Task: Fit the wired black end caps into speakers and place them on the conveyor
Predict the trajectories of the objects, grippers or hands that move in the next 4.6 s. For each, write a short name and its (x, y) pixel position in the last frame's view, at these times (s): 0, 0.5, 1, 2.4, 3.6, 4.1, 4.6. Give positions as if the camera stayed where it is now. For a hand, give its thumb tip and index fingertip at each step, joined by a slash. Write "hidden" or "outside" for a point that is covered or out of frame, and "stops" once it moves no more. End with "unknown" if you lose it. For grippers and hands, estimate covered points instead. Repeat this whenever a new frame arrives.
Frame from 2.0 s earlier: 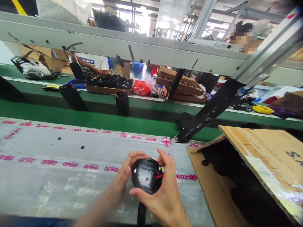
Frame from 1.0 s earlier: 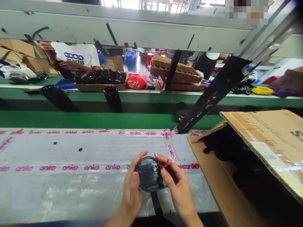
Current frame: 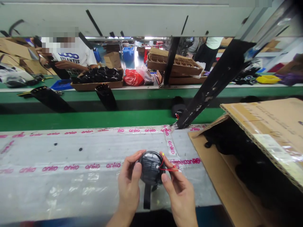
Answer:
black cylindrical speaker: hidden hidden hidden (141, 178) hidden (123, 92) (121, 97)
black end cap with strap: (151, 168) (150, 164) (145, 168) (143, 177) hidden (123, 87) (118, 86)
left hand: (138, 160)/(141, 156) (141, 155)/(154, 148) (143, 157)/(156, 152) (152, 189)/(161, 155) unknown
right hand: (161, 173)/(162, 157) (162, 172)/(162, 155) (159, 180)/(164, 157) (164, 174)/(163, 157) unknown

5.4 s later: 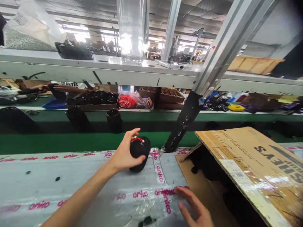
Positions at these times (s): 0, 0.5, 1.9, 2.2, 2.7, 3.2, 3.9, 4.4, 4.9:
black cylindrical speaker: (139, 153) (145, 204) (145, 213) (145, 214) (141, 207) (145, 197) (145, 207) (149, 207) (149, 211)
left hand: (141, 156)/(139, 130) outside/(136, 179) (150, 192)/(150, 203) (149, 189)/(141, 197) outside/(144, 178) (145, 214)/(139, 180) (132, 208)/(135, 186) (151, 204)/(155, 192) (154, 197)/(152, 199)
right hand: (179, 203)/(176, 189) (136, 221)/(149, 184) (159, 192)/(158, 197) (158, 198)/(160, 207) (156, 210)/(152, 188) (150, 207)/(153, 181) (196, 172)/(190, 168) (182, 203)/(179, 183) (181, 183)/(164, 175)

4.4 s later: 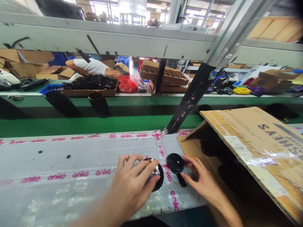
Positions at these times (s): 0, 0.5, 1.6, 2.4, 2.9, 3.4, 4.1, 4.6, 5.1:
black cylindrical speaker: (154, 175) (154, 179) (155, 179) (155, 179) (153, 178) (156, 177) (146, 176) (149, 178) (151, 179)
black end cap with strap: (175, 163) (175, 160) (174, 168) (171, 176) (168, 169) (169, 171) (158, 178) (151, 176) (153, 174)
left hand: (156, 173)/(160, 163) (159, 168)/(157, 169) (159, 169)/(161, 172) (158, 170)/(158, 175) (155, 170)/(158, 173) (156, 169)/(161, 172) (154, 176)/(158, 167) (143, 170)/(151, 157) (139, 165)/(146, 154)
right hand: (182, 173)/(180, 158) (183, 157)/(167, 152) (184, 178)/(167, 153) (178, 195)/(166, 155) (179, 189)/(163, 154) (173, 190)/(166, 154) (150, 206)/(157, 155) (143, 201)/(154, 161) (163, 174)/(161, 163)

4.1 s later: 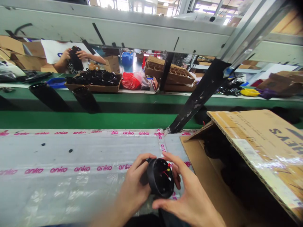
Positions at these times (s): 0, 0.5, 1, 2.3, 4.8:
black cylindrical speaker: (148, 175) (151, 178) (153, 179) (152, 178) (111, 101)
black end cap with strap: (160, 178) (154, 176) (155, 174) (154, 175) (108, 91)
black cylindrical speaker: (202, 115) (202, 115) (202, 115) (202, 115) (177, 108)
left hand: (156, 176)/(161, 167) (145, 169)/(153, 156) (141, 164)/(149, 152) (145, 158)/(157, 159) (178, 115)/(183, 109)
right hand: (151, 206)/(160, 155) (144, 199)/(156, 160) (165, 174)/(164, 163) (155, 190)/(160, 163) unknown

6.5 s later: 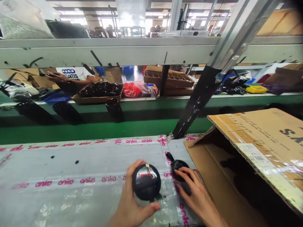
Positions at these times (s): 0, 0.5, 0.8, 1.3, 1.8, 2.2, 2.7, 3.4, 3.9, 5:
black cylindrical speaker: (146, 182) (150, 181) (152, 185) (152, 189) (153, 186) (152, 186) (153, 188) (152, 190) (155, 182) (154, 181)
black end cap with strap: (180, 172) (174, 172) (174, 172) (182, 180) (180, 187) (174, 185) (178, 185) (178, 187) (179, 188) (175, 189)
left hand: (156, 203)/(140, 167) (155, 178)/(153, 179) (154, 175)/(155, 178) (156, 176)/(159, 179) (158, 175)/(160, 177) (159, 176)/(160, 176) (161, 179)/(164, 183) (161, 181)/(165, 183) (159, 182)/(165, 183) (157, 181)/(164, 182)
right hand: (185, 181)/(177, 170) (182, 183)/(172, 168) (186, 186)/(164, 164) (201, 192)/(175, 159) (188, 209)/(174, 168) (179, 208)/(171, 165) (186, 194)/(170, 166) (187, 197)/(169, 166) (190, 195)/(170, 168) (179, 198)/(166, 166)

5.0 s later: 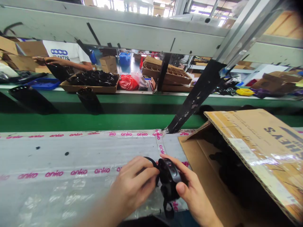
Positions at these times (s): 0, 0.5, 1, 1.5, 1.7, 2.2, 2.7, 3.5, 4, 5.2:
black cylindrical speaker: (151, 172) (141, 175) (143, 176) (145, 176) (142, 180) (145, 179) stops
black end cap with strap: (170, 178) (151, 175) (146, 174) (146, 173) (143, 177) (146, 176) stops
left hand: (153, 172)/(160, 173) (135, 170)/(144, 162) (135, 167)/(143, 157) (132, 168)/(139, 161) (130, 173)/(134, 166) (134, 183)/(134, 167) (137, 172)/(137, 165) (139, 157)/(153, 159) (139, 158)/(153, 159) (145, 190)/(155, 157)
right hand: (175, 186)/(162, 158) (148, 198)/(153, 156) (159, 173)/(155, 158) (157, 177)/(155, 164) (155, 178)/(154, 166) (158, 177)/(157, 166) (158, 178)/(159, 168) (156, 191)/(159, 169) (151, 189)/(158, 169) (152, 189)/(158, 168)

